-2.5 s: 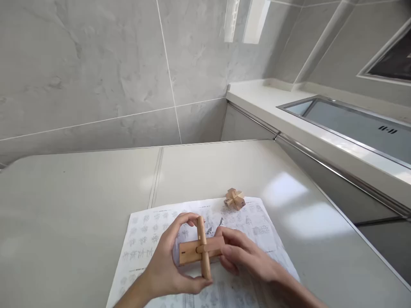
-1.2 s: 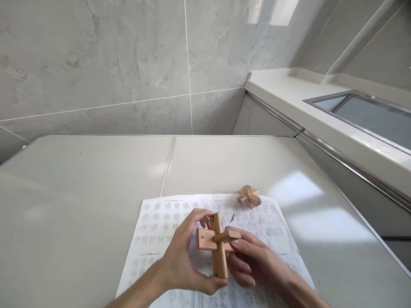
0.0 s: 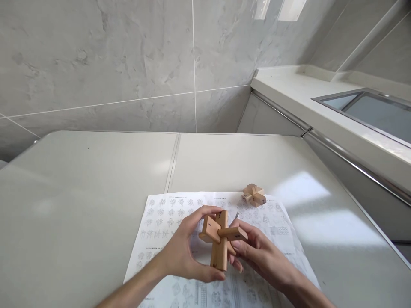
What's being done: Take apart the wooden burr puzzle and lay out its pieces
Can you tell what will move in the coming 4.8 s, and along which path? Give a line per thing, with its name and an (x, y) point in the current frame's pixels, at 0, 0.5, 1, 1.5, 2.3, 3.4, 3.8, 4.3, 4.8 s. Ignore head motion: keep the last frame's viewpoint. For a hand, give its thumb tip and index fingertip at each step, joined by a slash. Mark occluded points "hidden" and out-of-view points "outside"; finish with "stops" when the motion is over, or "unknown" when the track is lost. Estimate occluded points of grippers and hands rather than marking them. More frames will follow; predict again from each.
flat wooden slat with C-shaped notch: (220, 241) (219, 235) (219, 242) (218, 236) (216, 239) (219, 227) (171, 203) (160, 208) (161, 203)
flat wooden slat with T-shaped notch: (219, 236) (219, 232) (219, 235) (220, 232) (218, 240) (221, 220) (223, 217) (221, 221) (217, 233)
flat wooden slat with closed oval slot: (223, 234) (223, 230) (215, 234) (216, 231) (212, 243) (215, 224) (218, 221) (216, 226) (213, 238)
left hand: (230, 296)/(225, 212) (228, 287)/(228, 218) (236, 273)/(223, 224) (237, 270)/(222, 215) (233, 277)/(220, 212) (230, 255)/(211, 194) (180, 214)/(166, 179) (166, 216)/(160, 189) (214, 263)/(210, 229)
right hand: (229, 241)/(232, 248) (227, 241)/(224, 250) (229, 236)/(230, 243) (229, 236)/(232, 246) (229, 250)/(219, 227) (233, 231)/(226, 228) (236, 229)/(230, 224) (234, 232)/(229, 228) (234, 241)/(224, 237)

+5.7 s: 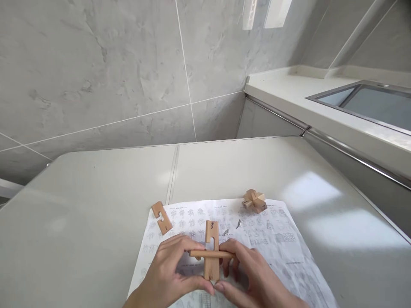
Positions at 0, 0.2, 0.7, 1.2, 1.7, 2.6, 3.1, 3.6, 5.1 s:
flat wooden slat with C-shaped notch: (162, 217) (162, 217) (162, 217) (162, 217) (162, 217) (162, 217) (162, 217) hidden (146, 240)
flat wooden slat with T-shaped notch: (212, 251) (213, 249) (214, 245) (214, 240) (215, 242) (214, 237) (207, 250) (157, 238) (155, 230)
flat wooden slat with closed oval slot: (211, 254) (212, 251) (214, 248) (215, 253) (216, 257) (212, 257) (210, 286) outside (161, 222)
left hand: (220, 299)/(205, 254) (219, 289)/(207, 253) (219, 275)/(217, 249) (213, 259)/(216, 257) (210, 263)/(218, 259) (208, 275)/(220, 253) (206, 252)/(202, 254) (158, 235)/(152, 220) (145, 222)/(146, 218)
right hand: (213, 284)/(217, 262) (217, 276)/(219, 262) (219, 269)/(227, 269) (224, 259)/(232, 273) (226, 262)/(232, 274) (223, 264)/(220, 269) (220, 282)/(218, 284) outside (173, 217)/(177, 224)

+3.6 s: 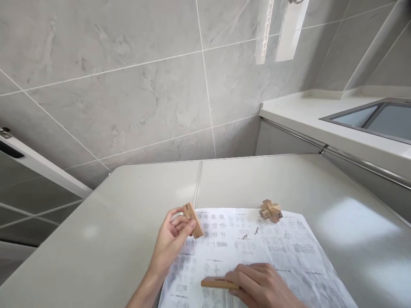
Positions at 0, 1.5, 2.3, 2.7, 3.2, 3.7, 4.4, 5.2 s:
flat wooden slat with closed oval slot: (220, 283) (194, 216) (193, 218) (192, 214) stops
pale notched wooden block: (270, 211) (270, 211) (270, 211) (270, 211) (247, 218) (226, 245) (228, 262) (231, 262)
notched wooden block marked G: (270, 211) (270, 211) (270, 211) (270, 211) (249, 221) (227, 249) (229, 258) (232, 259)
plain notched wooden block: (270, 211) (270, 211) (270, 211) (270, 211) (249, 219) (228, 246) (231, 258) (234, 261)
left hand: (195, 219)/(188, 211) (180, 216)/(180, 214) (197, 230)/(191, 207) (225, 249)/(223, 223) (232, 249)/(226, 226) (225, 250)/(227, 228) (229, 293)/(227, 229) (229, 287)/(229, 233)
right hand: (231, 280)/(227, 285) (201, 215)/(204, 222) (231, 256)/(227, 254) (281, 221)/(285, 210) (247, 216)/(252, 229) (228, 242)/(230, 255) (225, 265)/(223, 272) (223, 269)/(223, 271)

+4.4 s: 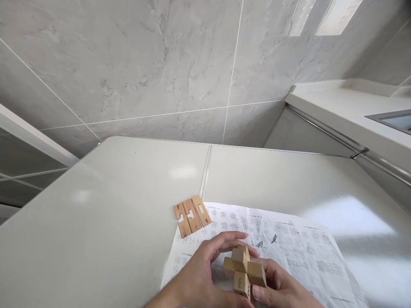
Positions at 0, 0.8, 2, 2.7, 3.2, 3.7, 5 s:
pale notched wooden block: (241, 273) (246, 274) (236, 285) (247, 268) (244, 276) (242, 295) (170, 233)
notched wooden block marked G: (243, 269) (246, 270) (235, 275) (246, 261) (243, 271) (244, 279) (233, 261)
plain notched wooden block: (246, 269) (249, 273) (239, 282) (247, 265) (244, 271) (246, 289) (236, 263)
left hand: outside/(249, 238) outside/(253, 245) outside/(253, 267) outside/(250, 246) outside/(257, 256) outside/(266, 274) (177, 240)/(170, 217)
right hand: (252, 293)/(239, 292) (249, 299)/(239, 289) (247, 297)/(239, 301) (239, 288)/(242, 284) (240, 291)/(240, 296) outside (249, 263)/(243, 277)

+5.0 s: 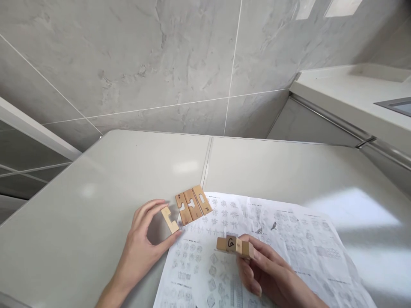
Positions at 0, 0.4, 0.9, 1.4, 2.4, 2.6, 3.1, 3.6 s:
pale notched wooden block: (170, 220) (180, 225) stops
notched wooden block marked G: (231, 245) (229, 246) (227, 248) (222, 262) (154, 256) (160, 252) (170, 248) (170, 242)
plain notched wooden block: (234, 246) (234, 250) (233, 252) (238, 264) (171, 248) (175, 241) (178, 237) (178, 237)
left hand: (178, 227)/(170, 205) (186, 232)/(178, 209) (194, 244)/(187, 218) (231, 267)/(223, 270) (154, 257)/(140, 281) (163, 257)/(147, 278) (173, 265)/(165, 269) (172, 250)/(153, 259)
right hand: (246, 246)/(241, 260) (244, 248)/(240, 263) (243, 250)/(238, 266) (243, 266)/(237, 275) (182, 253)/(181, 268) (185, 248)/(185, 265) (215, 251)/(228, 271) (266, 233)/(280, 250)

